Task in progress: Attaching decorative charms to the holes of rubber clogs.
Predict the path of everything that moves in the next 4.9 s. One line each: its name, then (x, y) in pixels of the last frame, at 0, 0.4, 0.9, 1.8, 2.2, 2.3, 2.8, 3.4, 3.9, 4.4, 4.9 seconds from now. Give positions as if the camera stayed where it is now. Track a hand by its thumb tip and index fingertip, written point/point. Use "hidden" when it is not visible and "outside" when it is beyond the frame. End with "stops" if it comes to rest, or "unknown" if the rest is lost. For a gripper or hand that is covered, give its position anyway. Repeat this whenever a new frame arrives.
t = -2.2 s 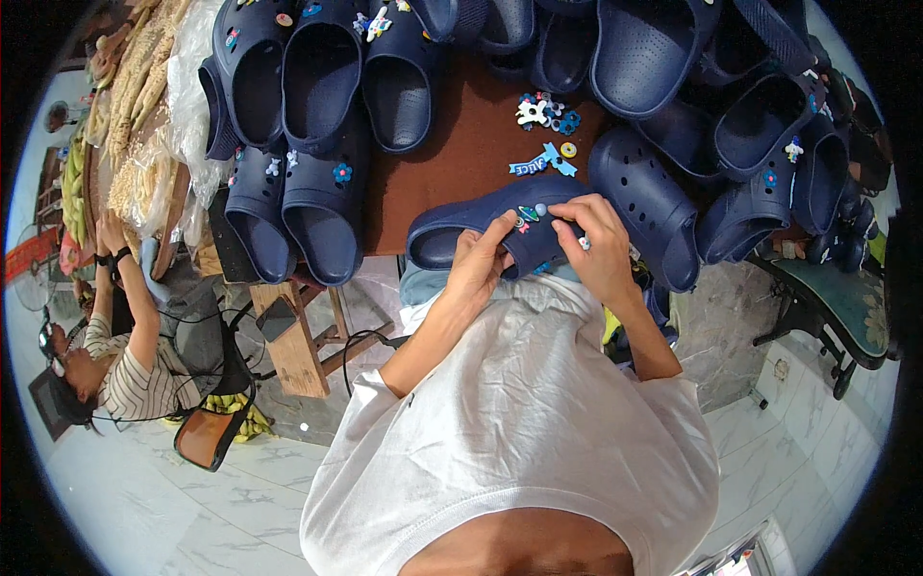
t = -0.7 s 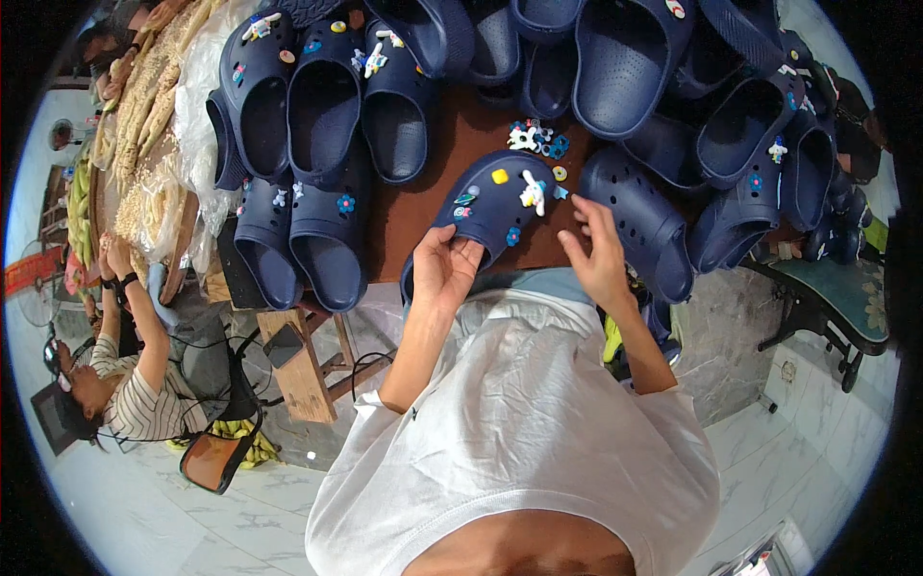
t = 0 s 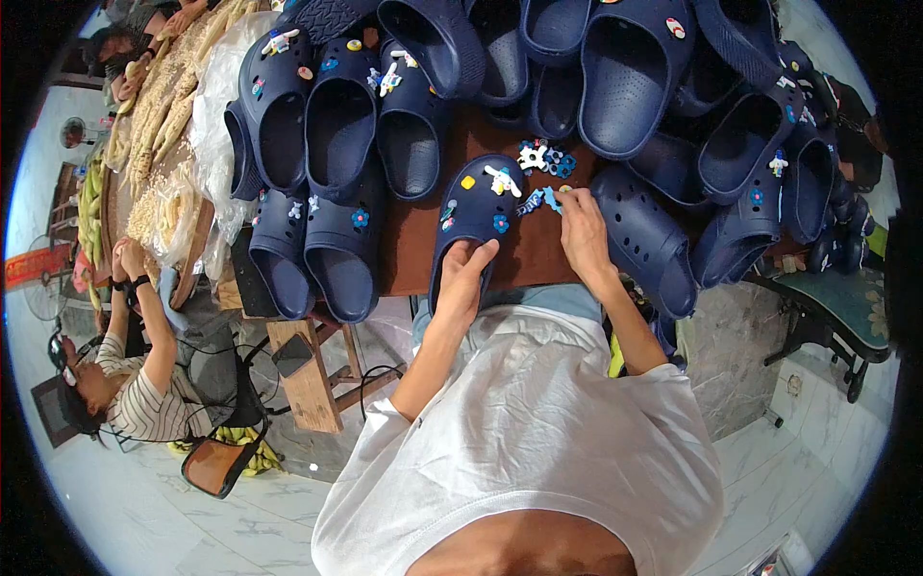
navy clog with yellow and white charms: (472, 228) (474, 229) (475, 235) (474, 240) stops
blue flower charm: hidden hidden hidden (551, 176) (505, 218) (502, 222) (502, 222) (504, 224) (505, 223) (506, 224) (509, 232)
light blue figure charm: (551, 199) (554, 198) (554, 219) stops
left hand: (488, 239)/(488, 231) (488, 232)/(487, 236) (490, 243)/(494, 239) (493, 244)/(496, 237) (494, 244)/(496, 233) (494, 246)/(495, 234) (499, 248)/(497, 238) (502, 251)/(496, 242) (505, 257)/(501, 250) stops
right hand: (564, 212)/(558, 193) (559, 215)/(561, 203) (581, 190)/(578, 181) (553, 188)/(559, 175) (513, 222)/(514, 211) (512, 226)/(508, 215) (511, 221)/(506, 213) (512, 223)/(508, 217) (512, 223)/(516, 215) (510, 222)/(514, 219) (525, 209)/(530, 193)

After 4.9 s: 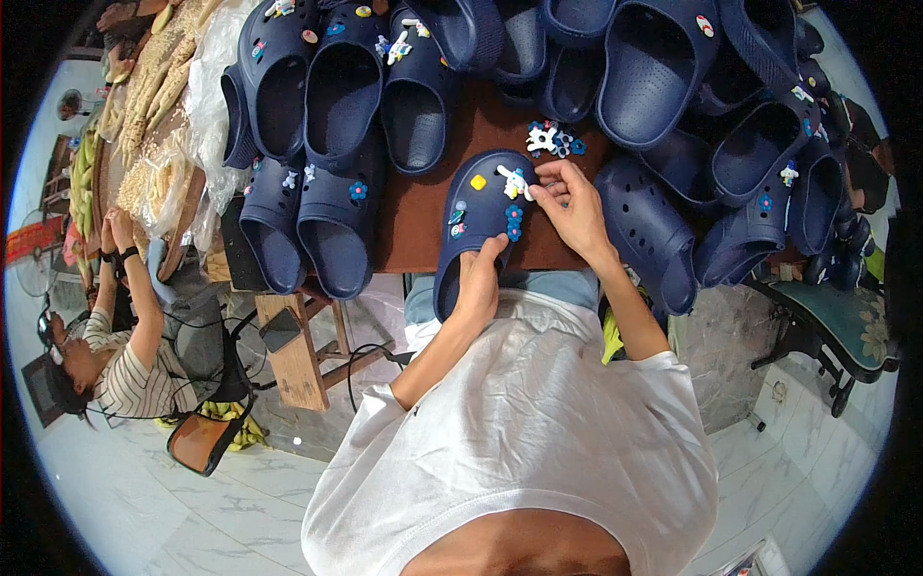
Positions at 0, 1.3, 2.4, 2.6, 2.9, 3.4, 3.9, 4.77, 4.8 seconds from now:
blue flower charm: (513, 213) (516, 215) (518, 215) (518, 216) (524, 222) (534, 229) (536, 228) (539, 237) (539, 236)
pale blue heart charm: hidden hidden hidden (565, 150) (549, 163) (530, 186) (533, 188) (538, 196) (539, 196)
left hand: (502, 236)/(508, 233) (503, 239)/(508, 233) (492, 226)/(496, 213) (492, 226)/(495, 214) (502, 232)/(501, 221) (513, 241)/(508, 229) (516, 241)/(514, 233) (519, 251)/(515, 243) (520, 250)/(516, 242)
right hand: (531, 191)/(538, 175) (522, 197)/(534, 183) (563, 159)/(570, 147) (571, 157)/(573, 148) (558, 166)/(553, 158) (538, 184)/(536, 176) (543, 187)/(544, 180) (540, 195)/(528, 167) (539, 196)/(527, 166)

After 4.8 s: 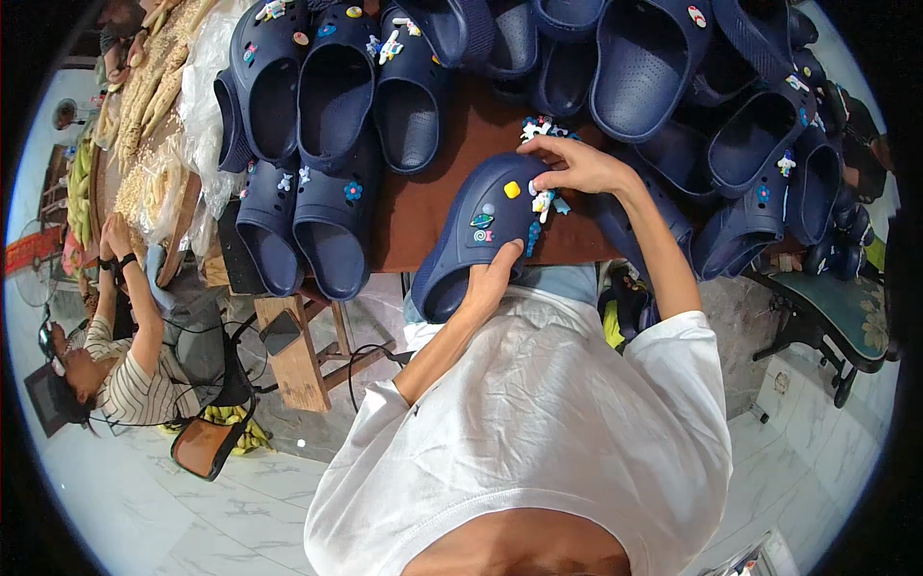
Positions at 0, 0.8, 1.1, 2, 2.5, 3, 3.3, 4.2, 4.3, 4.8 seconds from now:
navy clog with yellow and white charms: (477, 233) (475, 225) (472, 225) (477, 219) (479, 209) (446, 115) outside outside stops
blue flower charm: (535, 228) (525, 221) (528, 222) (519, 215) (508, 188) (480, 73) outside hidden hidden hidden
pale blue heart charm: (534, 187) (524, 178) (528, 181) (515, 174) (490, 143) (431, 29) outside hidden hidden hidden
left hand: (516, 242)/(512, 234) (505, 228)/(504, 219) (508, 231)/(507, 223) (491, 220)/(495, 210) (469, 197)/(477, 185) (500, 203)/(479, 143) (496, 235)/(489, 192) (474, 218)/(479, 193) (477, 224)/(483, 200) (497, 238)/(504, 217)
right hand: (534, 187)/(521, 158) (544, 171)/(535, 155) (535, 183)/(533, 170) (530, 180)/(526, 162) (504, 278)/(520, 241) (494, 220)/(506, 178) (450, 63)/(468, 45) (448, 131)/(446, 104) (503, 180)/(499, 161) (644, 247)/(674, 236)

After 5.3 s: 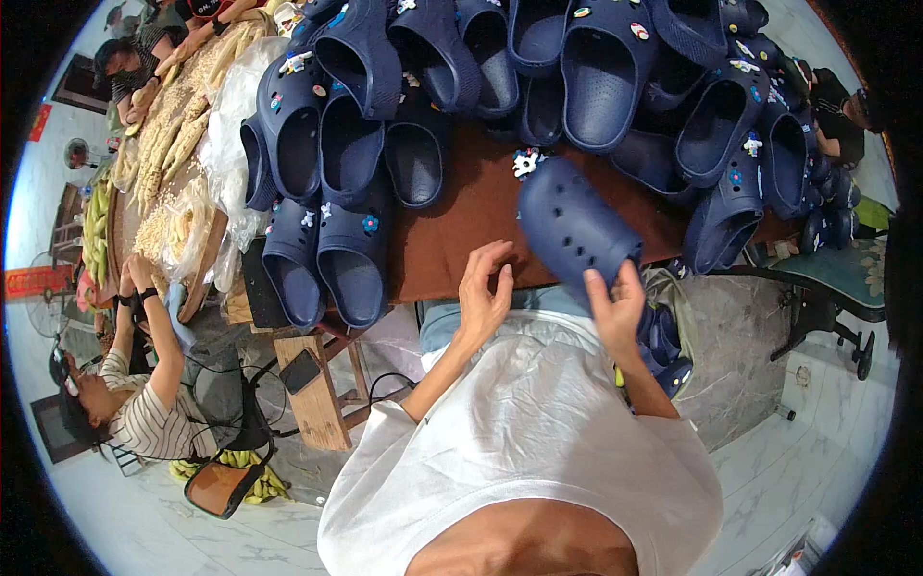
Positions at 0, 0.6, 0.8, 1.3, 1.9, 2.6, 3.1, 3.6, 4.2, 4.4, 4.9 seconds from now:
navy clog with open holes: (578, 235) (504, 246) (501, 248) (495, 240) (491, 231) (488, 233) (489, 236) (482, 246) stops
white cartoon dog charm: (525, 163) (525, 163) (525, 163) (525, 163) (524, 168) (531, 181) (531, 185) (540, 177) (521, 203) stops
left hand: (505, 267)/(504, 246) (500, 269)/(477, 232) (509, 272)/(487, 234) (487, 253)/(491, 230) (503, 272)/(511, 258) (502, 241)/(506, 233) (484, 216)/(488, 205) (492, 238)/(493, 229) (509, 250)/(503, 238) (512, 251)/(505, 239) unknown
right hand: (589, 272)/(596, 255) (502, 289)/(506, 266) (544, 266)/(537, 256) (544, 229)/(543, 213) (530, 188)/(530, 157) (577, 188)/(571, 177) (534, 194)/(535, 174) (546, 182)/(544, 174) (528, 201)/(529, 187) (531, 200)/(530, 180) (530, 203)/(519, 174)

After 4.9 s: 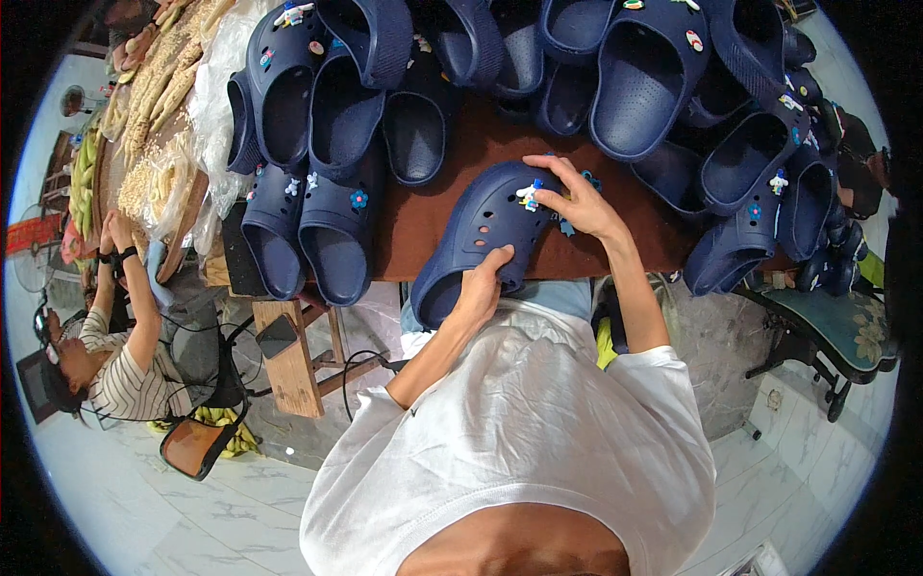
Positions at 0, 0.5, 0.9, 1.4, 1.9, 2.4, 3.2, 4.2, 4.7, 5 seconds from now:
white cartoon dog charm: (529, 196) (527, 195) (524, 188) (520, 185) (492, 178) (494, 182) (495, 183) (507, 187) stops
pale blue heart charm: hidden hidden hidden hidden (547, 197) (547, 197) (546, 196) (524, 198) stops
right hand: (536, 195)/(528, 161) (530, 197)/(524, 164) (549, 176)/(541, 161) (579, 190)/(578, 179) (559, 233)/(565, 220) (572, 225)/(575, 219) (551, 196)/(552, 191) (530, 194)/(530, 193) (527, 200)/(539, 178) (522, 201)/(529, 167)

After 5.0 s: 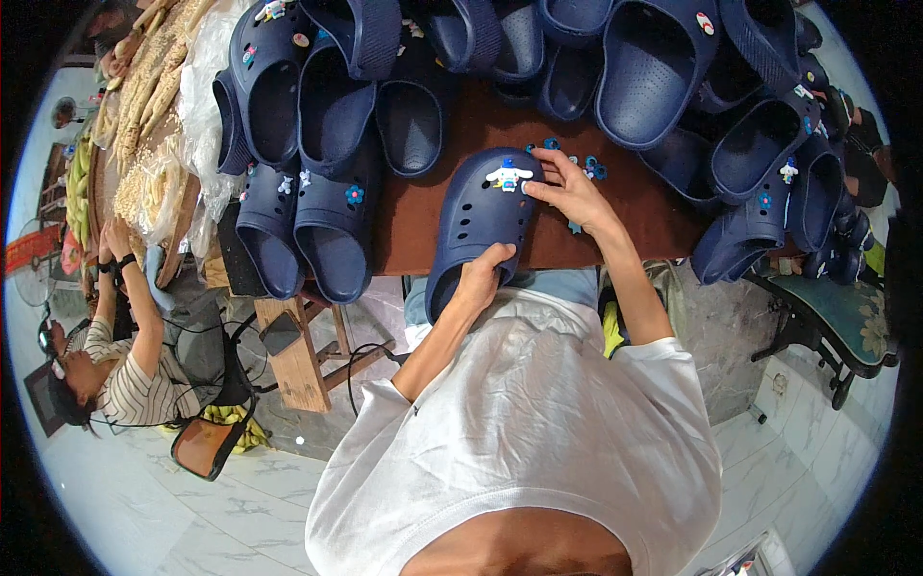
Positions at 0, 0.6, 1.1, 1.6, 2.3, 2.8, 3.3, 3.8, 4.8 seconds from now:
blue flower charm: (573, 173) (573, 173) (573, 173) (575, 172) (541, 202) (521, 206) (518, 210) (515, 207) (511, 204)
left hand: (509, 247)/(507, 238) (499, 239)/(500, 234) (482, 240)/(487, 231) (481, 238)/(487, 231) (488, 236)/(490, 226) (497, 243)/(495, 229) (502, 245)/(497, 232) (500, 244)/(500, 234) (488, 243)/(495, 233)
right hand: (524, 189)/(531, 153) (521, 184)/(531, 156) (600, 178)/(595, 168) (582, 180)/(587, 170) (548, 203)/(548, 203) (528, 206)/(535, 208) (519, 209)/(527, 207) (517, 203)/(526, 195) (514, 214)/(515, 199)

